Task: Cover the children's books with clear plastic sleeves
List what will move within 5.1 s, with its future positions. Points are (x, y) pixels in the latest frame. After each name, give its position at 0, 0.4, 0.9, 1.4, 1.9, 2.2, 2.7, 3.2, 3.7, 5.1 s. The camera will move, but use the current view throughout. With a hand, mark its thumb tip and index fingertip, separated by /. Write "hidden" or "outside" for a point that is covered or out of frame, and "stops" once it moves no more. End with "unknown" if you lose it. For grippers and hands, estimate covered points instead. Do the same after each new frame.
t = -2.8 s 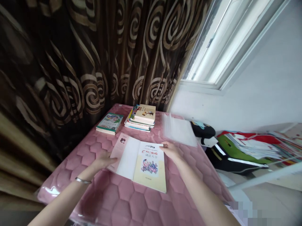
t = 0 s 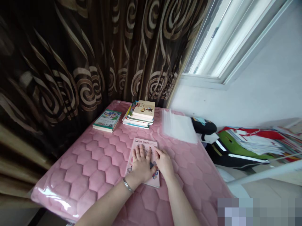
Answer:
left hand: (158, 165)/(150, 148) (159, 154)/(154, 146) (143, 148)/(141, 139) (158, 171)/(155, 156) (138, 173)/(138, 158) (139, 173)/(138, 159) (147, 156)/(147, 146) (139, 154)/(137, 144) (138, 160)/(138, 148) (138, 160)/(138, 148)
right hand: (156, 151)/(154, 147) (158, 154)/(153, 148) (156, 152)/(154, 148) (156, 153)/(154, 148) (156, 152)/(154, 148) (137, 154)/(136, 147) (149, 148)/(150, 141) (149, 148)/(150, 141) (143, 167)/(147, 156) (155, 149)/(155, 155)

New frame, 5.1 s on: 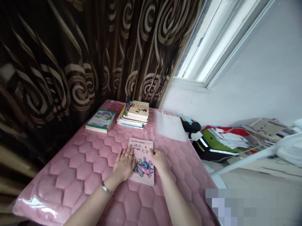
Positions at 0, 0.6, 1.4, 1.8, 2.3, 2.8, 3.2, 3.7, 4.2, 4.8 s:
pink children's book: (141, 161) (140, 159) (140, 154) (135, 148) (138, 149) (140, 162) stops
clear plastic sleeve: hidden hidden hidden hidden (139, 149) (140, 165) (140, 165) (143, 137) (141, 136) (142, 138)
left hand: (135, 160)/(134, 148) (132, 157)/(133, 147) (131, 143)/(132, 147) (125, 140)/(127, 142) (116, 139)/(117, 139) (126, 148)/(130, 145) (126, 147)/(130, 147) (126, 149)/(126, 146) stops
right hand: (151, 149)/(150, 154) (151, 148)/(149, 151) (152, 145)/(152, 145) (146, 150)/(143, 150) (156, 162)/(149, 157) (154, 178)/(147, 172) (155, 174)/(148, 174) (155, 129)/(154, 130) (150, 126)/(151, 126) (147, 180)/(143, 167)

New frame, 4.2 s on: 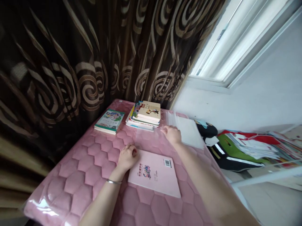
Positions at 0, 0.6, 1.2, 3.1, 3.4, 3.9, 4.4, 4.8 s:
left hand: (136, 155)/(137, 153) (137, 154)/(137, 152) (138, 153)/(137, 151) (142, 140)/(140, 140) (140, 140)/(140, 138) (145, 146)/(142, 139) stops
right hand: (162, 129)/(163, 129) (161, 192)/(155, 175) (162, 186)/(156, 176) (149, 156)/(147, 148) (149, 157)/(146, 149) (148, 157)/(145, 150) (157, 153)/(151, 150) (168, 150)/(171, 143)

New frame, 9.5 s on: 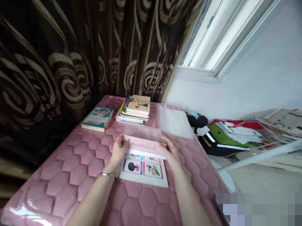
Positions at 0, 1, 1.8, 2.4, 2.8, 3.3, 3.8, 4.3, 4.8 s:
right hand: (160, 144)/(161, 137) (158, 143)/(161, 137) (159, 144)/(161, 137) (158, 146)/(160, 138) (158, 145)/(159, 139) (158, 145)/(160, 138) (158, 145)/(160, 140) (159, 146)/(160, 139) (159, 145)/(158, 143)

